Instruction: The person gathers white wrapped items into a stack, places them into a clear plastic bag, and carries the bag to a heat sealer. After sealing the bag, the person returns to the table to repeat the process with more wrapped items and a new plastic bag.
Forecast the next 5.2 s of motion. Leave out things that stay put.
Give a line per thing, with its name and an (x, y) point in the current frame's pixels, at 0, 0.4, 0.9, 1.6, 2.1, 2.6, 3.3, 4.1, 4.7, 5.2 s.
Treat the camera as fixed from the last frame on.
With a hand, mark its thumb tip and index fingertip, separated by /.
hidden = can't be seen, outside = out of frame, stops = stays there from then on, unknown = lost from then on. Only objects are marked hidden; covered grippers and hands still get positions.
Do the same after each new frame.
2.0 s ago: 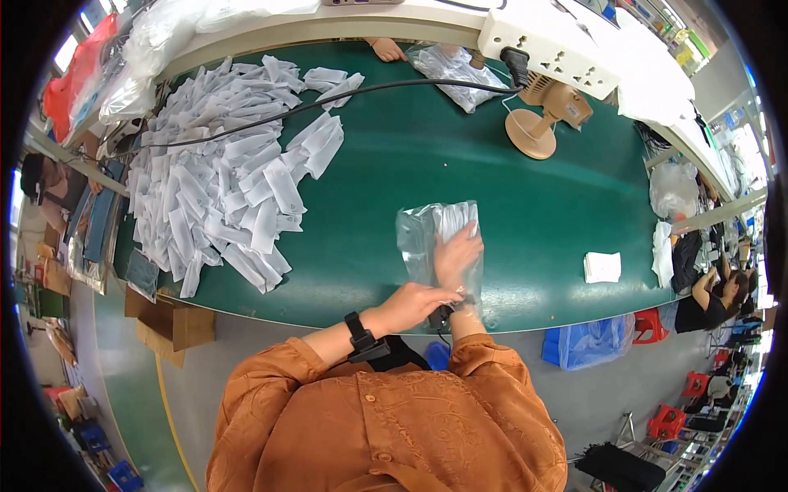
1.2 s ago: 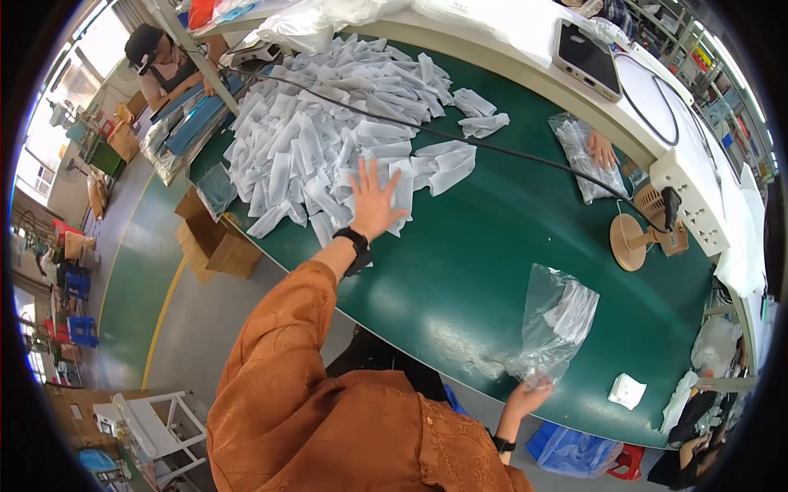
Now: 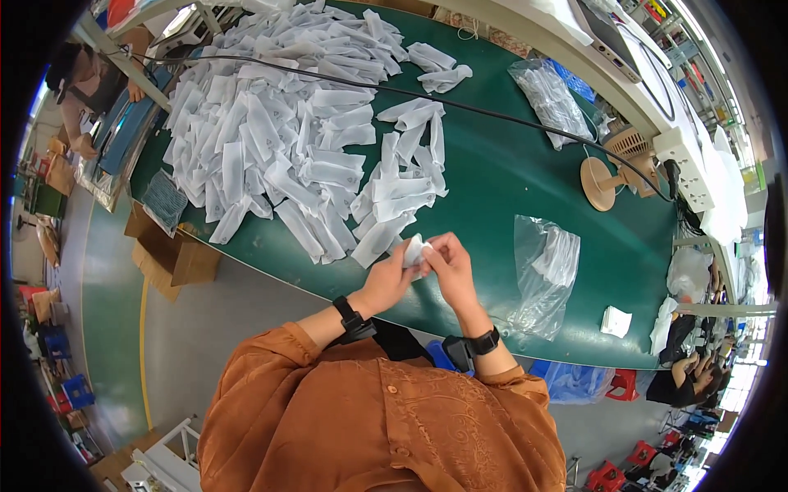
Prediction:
stack of white wrapped items: (415, 252) (407, 291) (423, 314) (444, 314) (449, 309) (436, 310) (404, 315) (420, 304) stops
white wrapped item: hidden (370, 236) (464, 264) (446, 297) hidden hidden hidden hidden hidden hidden
white wrapped item: hidden hidden (396, 244) (396, 244) (396, 244) (396, 244) (379, 271) hidden hidden hidden
white wrapped item: hidden hidden (450, 235) (450, 235) (450, 235) (450, 235) (450, 235) (445, 237) (419, 286) hidden
white wrapped item: hidden hidden (406, 199) (406, 199) (406, 199) (406, 199) (406, 199) (406, 199) (406, 199) (422, 201)
left hand: (418, 278)/(409, 244) (397, 302)/(396, 285) (406, 319)/(411, 308) (430, 309)/(442, 302) (428, 311)/(437, 301) (414, 314)/(428, 299) (381, 323)/(392, 305) (396, 313)/(409, 296) (396, 315)/(413, 293) (400, 318)/(415, 283)
right hand: (421, 254)/(428, 242) (384, 232)/(379, 217) (468, 272)/(473, 263) (463, 297)/(461, 291) (467, 316)/(472, 314) (471, 292)/(475, 285) (388, 261)/(379, 245) (467, 256)/(470, 243) (446, 295)/(440, 284) (432, 198)/(431, 196)

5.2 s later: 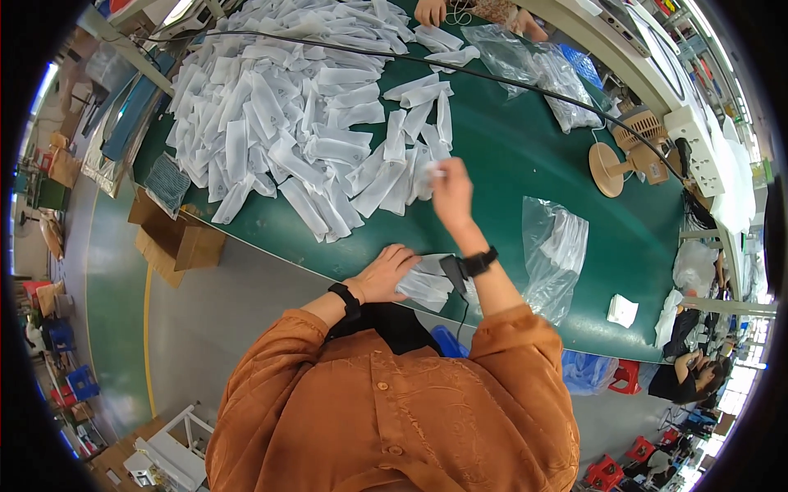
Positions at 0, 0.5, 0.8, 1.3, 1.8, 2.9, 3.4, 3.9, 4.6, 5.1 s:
clear plastic bag: (553, 256) (553, 256) (553, 256) (553, 256) (553, 256) (549, 251) (554, 249) (550, 251) (545, 240) (545, 240)
stack of white wrapped items: (426, 282) (432, 268) (433, 258) (428, 245) (532, 324) (540, 242) hidden hidden hidden hidden
stack of white wrapped items: hidden hidden hidden hidden hidden hidden hidden hidden (428, 218) (437, 270)
white wrapped item: (428, 175) (439, 241) hidden hidden hidden hidden hidden hidden hidden hidden
left hand: (405, 295)/(420, 258) (418, 273)/(438, 244) (420, 274)/(438, 241) (424, 231)/(430, 220) (523, 278)/(525, 269) (528, 295)/(526, 292) (523, 298)/(519, 294) (407, 196)/(395, 165) (407, 245)/(414, 212) (407, 271)/(420, 257)
right hand: (439, 171)/(438, 168) (458, 244)/(466, 242) (432, 270)/(452, 229) (426, 263)/(437, 224) (516, 336)/(543, 322) (527, 249)/(553, 247) (537, 244)/(563, 229) (545, 314)/(547, 315) (450, 242)/(453, 235) (472, 230)/(475, 223)

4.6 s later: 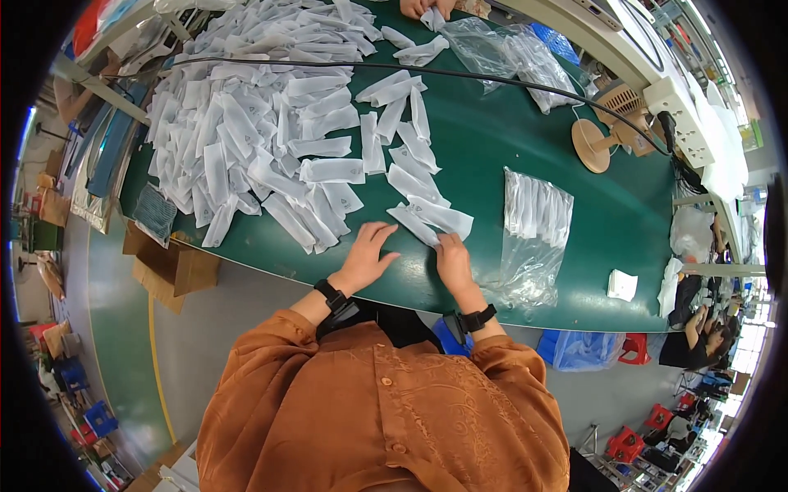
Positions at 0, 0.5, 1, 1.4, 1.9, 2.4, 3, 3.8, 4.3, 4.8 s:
clear plastic bag: (534, 236) (534, 236) (534, 236) (534, 236) (534, 236) (534, 236) (534, 236) (534, 236) (543, 221) (544, 222)
stack of white wrapped items: (414, 225) (429, 276) (419, 262) (419, 263) (417, 260) (411, 256) (414, 251) (415, 234) (531, 316) (550, 219)
white wrapped item: (441, 218) (434, 217) (419, 255) hidden hidden hidden hidden hidden hidden hidden
white wrapped item: (415, 187) (415, 187) (415, 187) (412, 210) (419, 246) hidden hidden hidden hidden hidden
white wrapped item: (412, 167) (412, 167) (412, 167) (412, 167) (413, 173) (406, 231) hidden hidden hidden hidden
white wrapped item: (417, 146) (417, 146) (417, 146) (417, 146) (417, 146) (417, 146) (413, 224) hidden hidden hidden
left hand: (395, 256)/(397, 223) (399, 280)/(410, 265) (394, 270)/(397, 260) (397, 274)/(404, 255) (398, 273)/(407, 248) (388, 272)/(403, 241) (392, 261)/(406, 224) (412, 221)/(419, 212) (521, 271)/(528, 263) (544, 282)/(546, 280)
right hand: (438, 246)/(440, 239) (460, 230)/(462, 223) (440, 234)/(440, 224) (435, 231)/(433, 225) (439, 192)/(439, 183) (431, 201)/(429, 192) (436, 226)/(430, 221) (408, 253)/(423, 216) (516, 331)/(547, 319) (538, 223)/(566, 221)

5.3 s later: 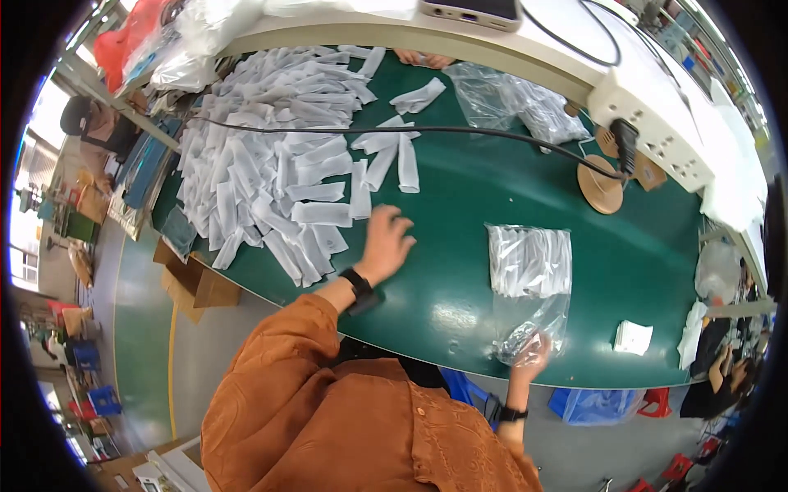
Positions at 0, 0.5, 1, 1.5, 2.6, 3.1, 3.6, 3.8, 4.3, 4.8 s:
clear plastic bag: (529, 289) (509, 281) stops
stack of white wrapped items: hidden hidden (400, 210) (404, 251) (385, 301) (379, 307) (383, 325) (383, 323) (388, 321) (379, 317)
white wrapped item: hidden hidden (414, 204) (419, 237) (409, 246) (378, 291) hidden hidden hidden hidden
white wrapped item: hidden hidden hidden (421, 258) (421, 258) (421, 258) (420, 273) (384, 292) hidden hidden
white wrapped item: (408, 162) (408, 162) (408, 162) (408, 162) (408, 162) (408, 162) (408, 162) (408, 162) (445, 206) (385, 301)
left hand: (413, 241)/(411, 221) (376, 162)/(369, 133) (415, 261)/(411, 226) (378, 294)/(385, 282) (364, 310)/(374, 292) (360, 303)/(366, 294) (364, 324)/(379, 314) (367, 316)/(382, 305) (367, 329)/(381, 312) (360, 329)/(371, 307)
right hand: (534, 340)/(539, 330) (549, 330)/(547, 324) (419, 241)/(424, 229) (414, 284)/(425, 265) (416, 265)/(420, 263) (396, 296)/(394, 290) (432, 295)/(441, 284) (405, 309)/(408, 294) (444, 231)/(451, 227) (394, 291)/(396, 290)

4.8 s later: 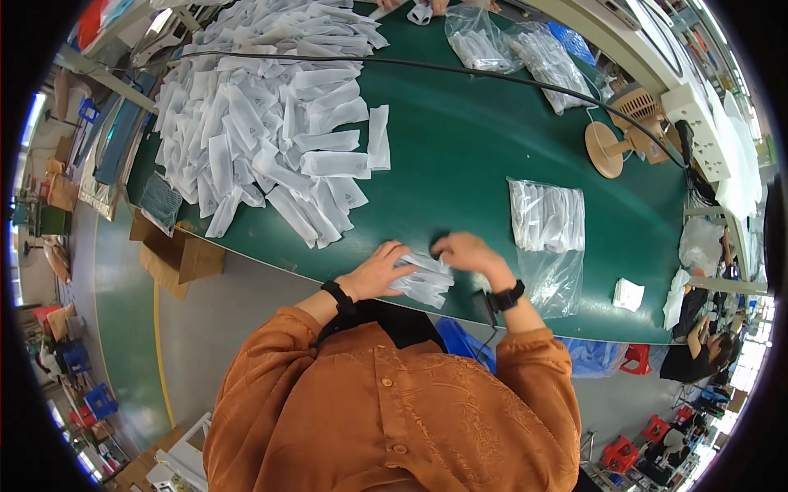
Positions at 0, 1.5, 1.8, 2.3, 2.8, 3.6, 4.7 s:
clear plastic bag: (548, 244) (548, 244) (548, 244) (556, 240) (567, 251) (557, 246) (546, 245)
stack of white wrapped items: (424, 279) (418, 244) (444, 261) (547, 323) (559, 278) (549, 227) hidden
left hand: (400, 294)/(416, 269) (410, 263)/(423, 225) (444, 252)/(454, 227) (545, 294)/(545, 288) (558, 288)/(556, 288) (547, 316)/(549, 315) (341, 180)/(336, 152)
right hand: (441, 251)/(440, 250) (417, 268)/(425, 226) (432, 285)/(453, 249) (544, 341)/(544, 319) (564, 278)/(559, 267) (533, 232)/(566, 222) (536, 321)/(535, 323)

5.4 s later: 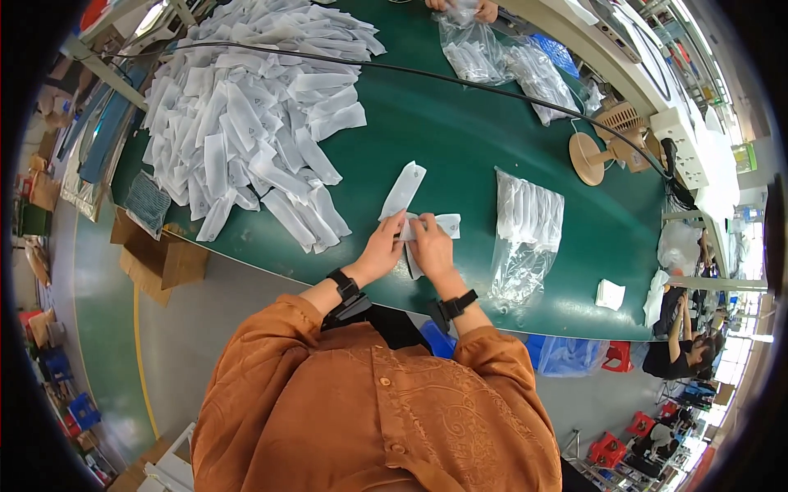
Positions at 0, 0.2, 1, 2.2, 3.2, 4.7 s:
stack of white wrapped items: (437, 226) (427, 220) (394, 298) (405, 301) (400, 300) (401, 285)
white wrapped item: (403, 191) (403, 191) (387, 239) (405, 295) hidden hidden
white wrapped item: (414, 262) (414, 262) (414, 262) (402, 243) hidden hidden
left hand: (407, 248)/(405, 211) (403, 251)/(398, 210) (369, 306)/(373, 293) (381, 306)/(392, 287) (383, 310)/(391, 282) (380, 303)/(385, 267)
right hand: (414, 234)/(415, 218) (438, 222)/(439, 212) (413, 224)/(408, 219) (419, 263)/(421, 259) (369, 254)/(356, 244) (411, 225)/(407, 210)

